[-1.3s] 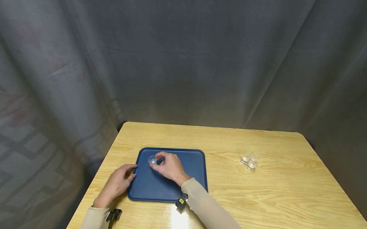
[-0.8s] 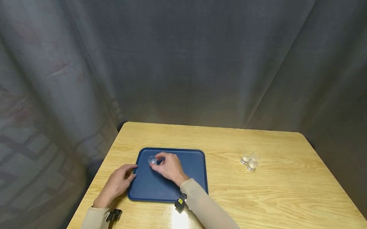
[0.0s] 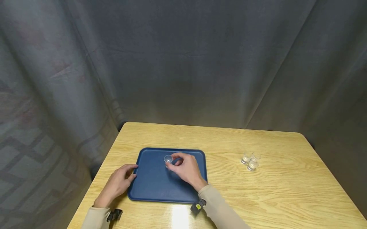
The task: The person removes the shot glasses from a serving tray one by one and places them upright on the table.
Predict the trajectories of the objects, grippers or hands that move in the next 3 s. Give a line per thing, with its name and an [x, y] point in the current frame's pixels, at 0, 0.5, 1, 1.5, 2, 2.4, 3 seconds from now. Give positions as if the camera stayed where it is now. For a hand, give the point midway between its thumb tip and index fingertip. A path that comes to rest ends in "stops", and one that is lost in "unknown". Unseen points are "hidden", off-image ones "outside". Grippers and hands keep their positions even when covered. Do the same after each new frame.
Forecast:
clear shot glass: [169, 161] [190, 161] [210, 162] [228, 164] [240, 165] [244, 165] [245, 164]
right hand: [169, 163] [192, 162] [213, 162] [233, 164] [246, 166] [251, 166] [254, 166]

